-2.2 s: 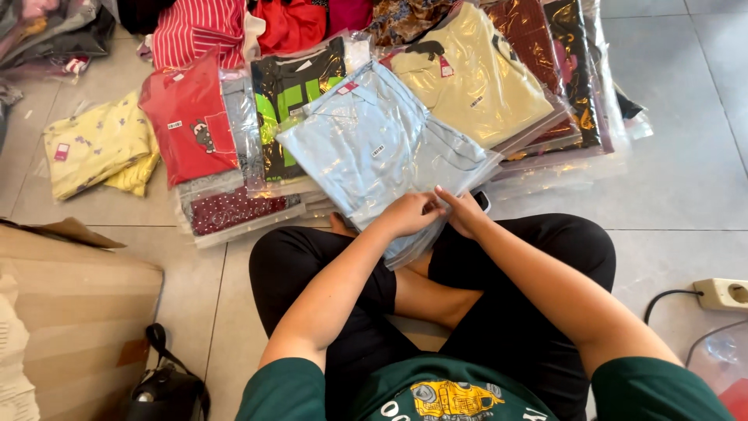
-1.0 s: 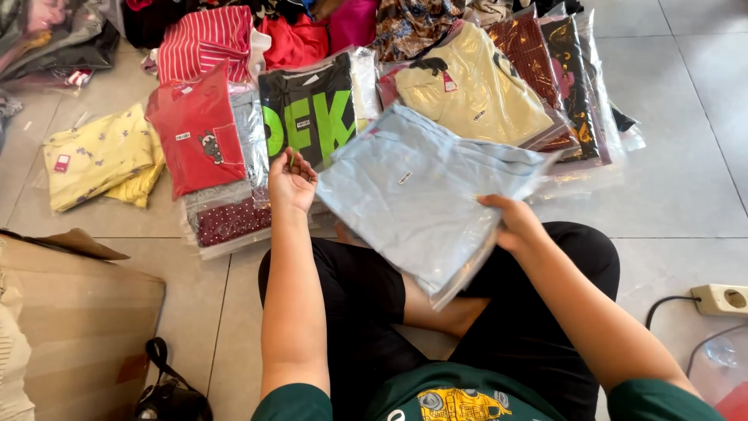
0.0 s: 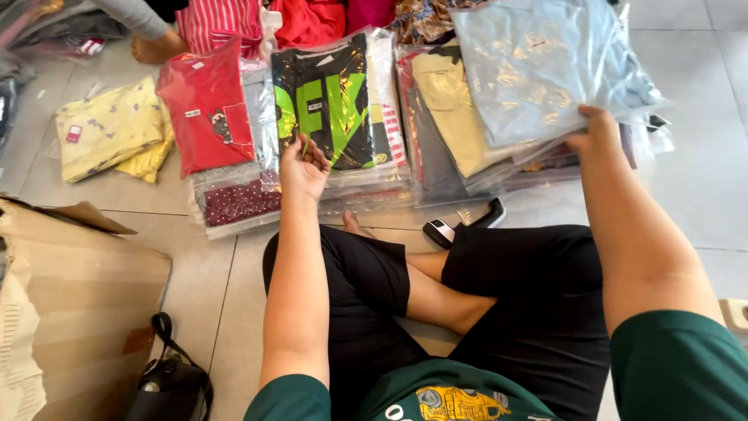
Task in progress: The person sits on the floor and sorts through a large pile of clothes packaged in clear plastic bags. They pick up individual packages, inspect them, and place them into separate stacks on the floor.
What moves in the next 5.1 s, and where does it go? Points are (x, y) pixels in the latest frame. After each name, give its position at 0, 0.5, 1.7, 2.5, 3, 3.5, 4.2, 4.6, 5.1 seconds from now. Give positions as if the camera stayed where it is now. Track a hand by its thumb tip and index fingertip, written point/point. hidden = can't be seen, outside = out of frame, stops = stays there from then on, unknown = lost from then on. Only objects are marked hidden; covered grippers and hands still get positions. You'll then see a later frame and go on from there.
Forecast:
black shirt with green PFK letters in clear bag: (324, 108) (324, 108) (324, 108) (324, 108) (324, 108) (324, 108) (331, 133) (368, 160) (378, 164)
cream shirt with red and yellow print in clear bag: (386, 105) (386, 105) (386, 105) (386, 105) (386, 105) (386, 105) (393, 101) (435, 126) (449, 140)
left hand: (298, 142)/(303, 136) (303, 148)/(306, 143) (312, 149)/(314, 148) (354, 193)/(353, 146) (355, 175)/(357, 152) (352, 180)/(355, 148) (373, 171)/(369, 152) (433, 193)/(426, 182) (441, 225)/(443, 188)
right hand: (584, 111)/(587, 107) (584, 120)/(676, 99) (446, 230)/(442, 214) (445, 231)/(441, 216) (447, 234)/(442, 219) (451, 231)/(446, 215) (450, 228)/(446, 211) (431, 235)/(443, 195) (437, 216)/(441, 218)

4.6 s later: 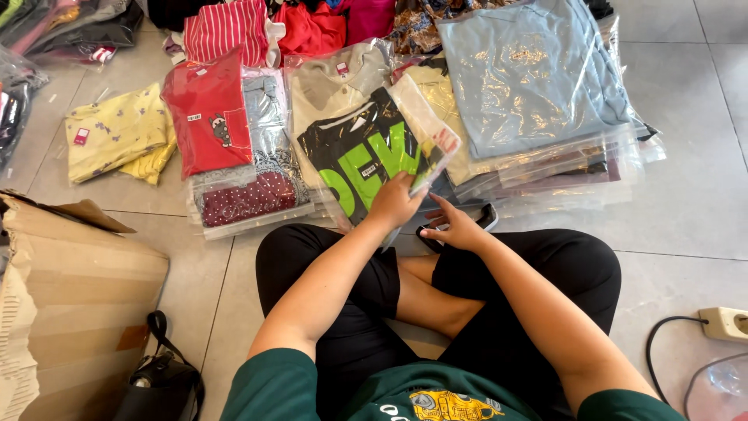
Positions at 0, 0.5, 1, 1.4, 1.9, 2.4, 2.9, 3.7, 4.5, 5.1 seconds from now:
black shirt with green PFK letters in clear bag: (362, 161) (373, 165) (376, 167) (377, 167) (373, 168) (379, 177) (385, 182) (391, 199) (490, 25) (518, 64)
cream shirt with red and yellow print in clear bag: (418, 126) (434, 140) (437, 136) (440, 137) (433, 133) (439, 139) (439, 140) (431, 143) (609, 12) (608, 64)
left hand: (425, 193)/(418, 183) (432, 224)/(435, 189) (439, 219)/(441, 188) (427, 214)/(431, 198) (424, 211)/(423, 194) (429, 214)/(432, 196) (430, 217)/(432, 200) (404, 189)/(405, 173) (346, 148)/(348, 138) (358, 153)/(359, 147)
right hand: (422, 234)/(434, 195) (430, 216)/(434, 219) (436, 202)/(444, 192) (440, 203)/(451, 192) (436, 209)/(439, 197) (447, 206)/(457, 192) (438, 205)/(449, 193) (450, 210)/(449, 198) (553, 61)/(557, 45) (573, 100)/(598, 121)

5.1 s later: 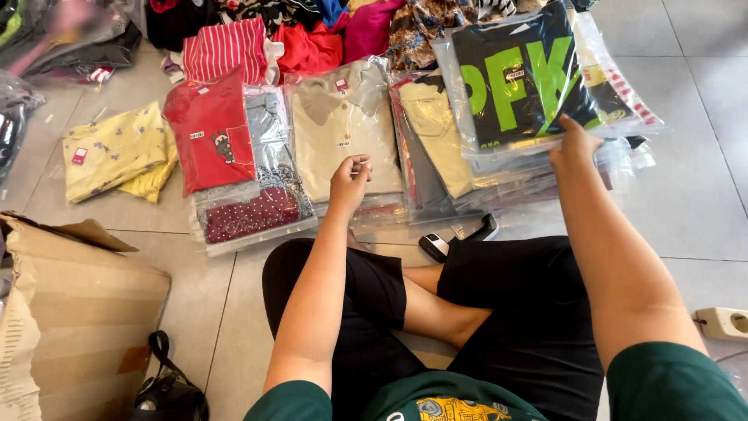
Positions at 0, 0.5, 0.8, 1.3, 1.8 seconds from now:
left hand: (369, 166)/(369, 159) (373, 168)/(373, 162) (378, 177)/(375, 172) (383, 196)/(369, 195) (345, 187)/(343, 201)
right hand: (569, 113)/(593, 132) (496, 200)/(533, 208) (480, 207)/(507, 212) (474, 208)/(492, 211) (476, 207)/(491, 210)

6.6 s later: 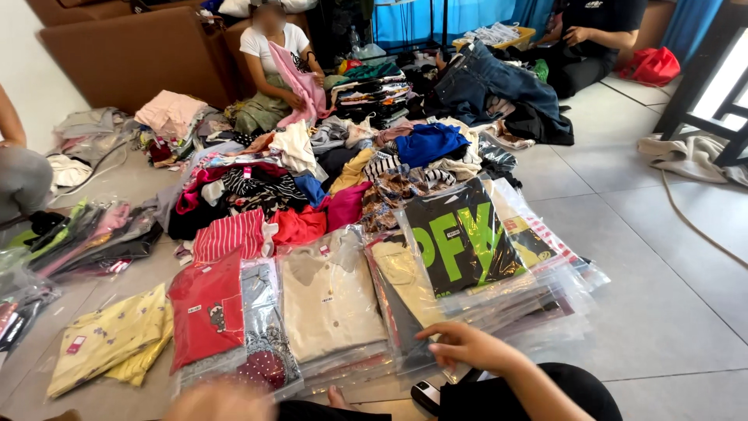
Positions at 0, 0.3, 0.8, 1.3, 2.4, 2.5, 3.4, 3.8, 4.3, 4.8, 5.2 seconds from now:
black shirt with green PFK letters in clear bag: (462, 240) (462, 240) (462, 240) (462, 240) (437, 253) (436, 252) (417, 264) stops
cream polo shirt in clear bag: (331, 298) (331, 298) (331, 298) (331, 298) (331, 298) (331, 298) (331, 298) (331, 298) (347, 291) (360, 309) (405, 232)
right hand: (435, 350)/(420, 341) (435, 360)/(430, 355) (433, 392)/(431, 371) (433, 410)/(430, 383) (457, 291)/(453, 312) (461, 293)/(453, 309) (483, 295)/(487, 304) (469, 309)/(471, 314) (432, 348)/(426, 338) (416, 328)/(426, 321) (459, 228)/(460, 223)

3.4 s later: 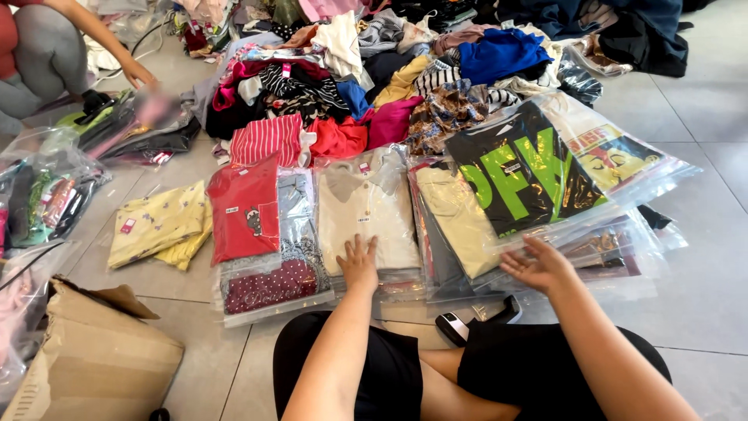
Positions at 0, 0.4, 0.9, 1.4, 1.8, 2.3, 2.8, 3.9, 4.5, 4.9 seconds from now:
black shirt with green PFK letters in clear bag: (522, 172) (522, 172) (522, 172) (522, 172) (522, 172) (522, 172) (436, 241) (430, 235) (414, 233) (416, 235)
cream polo shirt in clear bag: (366, 216) (366, 216) (384, 212) (395, 231) (448, 154) (554, 150) (536, 152) stops
left hand: (364, 268)/(375, 239) (367, 258)/(374, 243) (398, 250)/(395, 238) (430, 274)/(420, 260) (383, 229)/(368, 212) (408, 274)/(394, 251) (408, 288)/(391, 278) (449, 312)/(430, 261) (433, 288)/(439, 285) (433, 293)/(436, 285)
right hand: (528, 235)/(529, 245) (509, 246)/(509, 252) (465, 279)/(458, 269) (448, 258)/(458, 253) (514, 160)/(516, 154) (597, 185)/(596, 189) (498, 266)/(518, 265) (479, 266)/(477, 263) (452, 285)/(450, 280) (452, 285)/(451, 292)

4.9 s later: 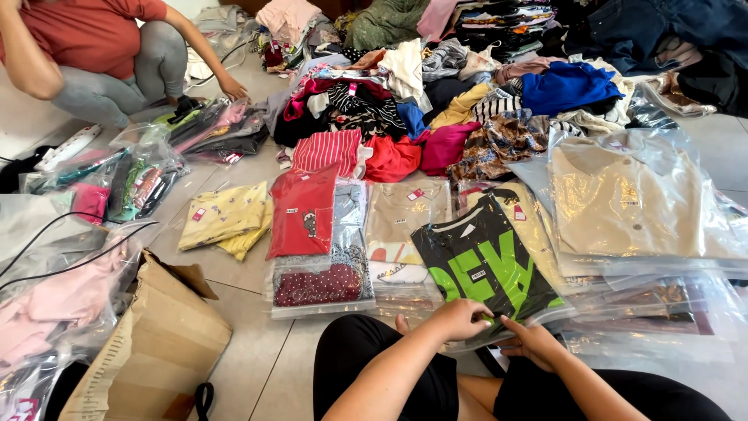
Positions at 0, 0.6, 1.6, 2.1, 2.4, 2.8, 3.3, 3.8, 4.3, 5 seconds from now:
black shirt with green PFK letters in clear bag: (486, 264) (491, 282) (668, 200) (655, 210) (655, 210) (655, 210) (655, 210) (655, 210) (655, 210) hidden
tan shirt with orange print in clear bag: (403, 226) (403, 226) (403, 226) (403, 226) (403, 226) (409, 235) (443, 298) (460, 295) (662, 158) (683, 213)
left hand: (485, 325)/(489, 317) (465, 298)/(462, 290) (460, 287)/(456, 274) (434, 297)/(430, 273) (410, 299)/(413, 257) (417, 282)/(419, 280) (487, 305)/(480, 318) (447, 276)/(446, 266) (449, 272)/(441, 253) (451, 278)/(446, 261)
right hand: (505, 320)/(502, 328) (533, 317)/(528, 313) (698, 238)/(697, 245) (549, 287)/(541, 282) (490, 322)/(486, 314) (487, 326)/(481, 318) (480, 334)/(478, 320) (503, 310)/(497, 309) (702, 223)/(702, 207) (708, 264)/(707, 254)

